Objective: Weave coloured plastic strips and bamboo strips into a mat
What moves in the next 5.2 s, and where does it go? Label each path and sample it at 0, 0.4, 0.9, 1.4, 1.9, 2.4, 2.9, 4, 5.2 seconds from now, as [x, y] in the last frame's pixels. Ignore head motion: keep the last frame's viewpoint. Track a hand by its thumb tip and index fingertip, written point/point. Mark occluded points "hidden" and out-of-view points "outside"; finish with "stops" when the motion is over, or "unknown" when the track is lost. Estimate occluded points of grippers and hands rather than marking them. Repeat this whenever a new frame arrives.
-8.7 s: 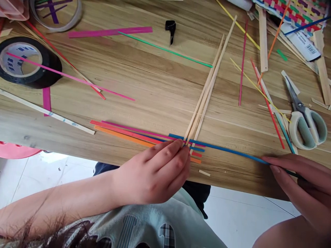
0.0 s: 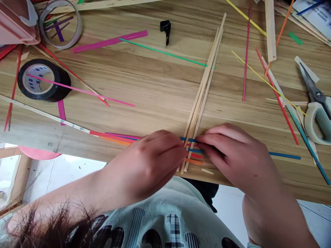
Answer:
blue plastic strip: [241, 147] [241, 154] [241, 155] [241, 160] [259, 181] [253, 191] [238, 184] [263, 115] [218, 121]
partly woven mat of bamboo and coloured strips: [201, 96] [207, 99] [207, 101] [207, 102] [207, 100] [204, 103] [194, 102] [179, 103] [191, 83]
left hand: [180, 157]/[186, 157] [186, 146]/[192, 140] [186, 149]/[195, 135] [190, 150]/[193, 136] [189, 150]/[194, 134] [186, 149]/[192, 134] [173, 150]/[178, 139] [182, 101]/[177, 84] [197, 82]/[180, 89]
right hand: [202, 145]/[198, 144] [203, 146]/[198, 145] [203, 145]/[197, 145] [206, 147]/[199, 145] [216, 154]/[204, 146] [213, 162]/[202, 158] [202, 152]/[192, 147] [205, 95]/[192, 94] [172, 102]/[185, 102]

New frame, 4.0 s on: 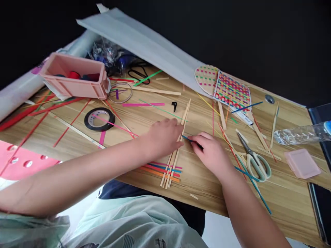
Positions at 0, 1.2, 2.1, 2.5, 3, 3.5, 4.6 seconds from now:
blue plastic strip: [220, 159] [199, 160] [195, 144] [196, 142] [196, 149] [196, 150] [189, 153]
partly woven mat of bamboo and coloured strips: [176, 143] [186, 139] [195, 121] [198, 120] [204, 122] [200, 123] [194, 139]
left hand: [180, 145]/[178, 135] [190, 141]/[182, 142] [190, 133]/[190, 134] [187, 139]/[191, 136] [191, 143]/[195, 141] [189, 142]/[190, 138] [189, 143]/[188, 144]
right hand: [193, 143]/[185, 140] [178, 147]/[183, 146] [199, 145]/[192, 147] [199, 145]/[197, 147] [195, 150]/[194, 150] [195, 151]/[196, 152] [185, 153]/[195, 154]

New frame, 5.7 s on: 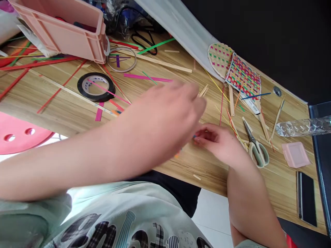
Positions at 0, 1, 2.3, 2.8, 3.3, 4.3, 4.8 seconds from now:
blue plastic strip: [195, 137] [185, 143] [171, 134] [191, 152] [183, 143] [174, 139] [176, 135]
partly woven mat of bamboo and coloured strips: [201, 96] [181, 122] [181, 120] [202, 136] [207, 140] [208, 139] [210, 140]
left hand: [194, 125]/[195, 117] [164, 171]/[171, 153] [165, 173]/[171, 152] [177, 183]/[185, 166] [180, 181]/[190, 169] [179, 179]/[192, 168] [177, 163]/[192, 155]
right hand: [193, 138]/[193, 135] [190, 146]/[186, 136] [188, 143]/[179, 139] [212, 172]/[206, 165] [211, 168]/[201, 162] [212, 171]/[206, 167] [196, 168]/[200, 158]

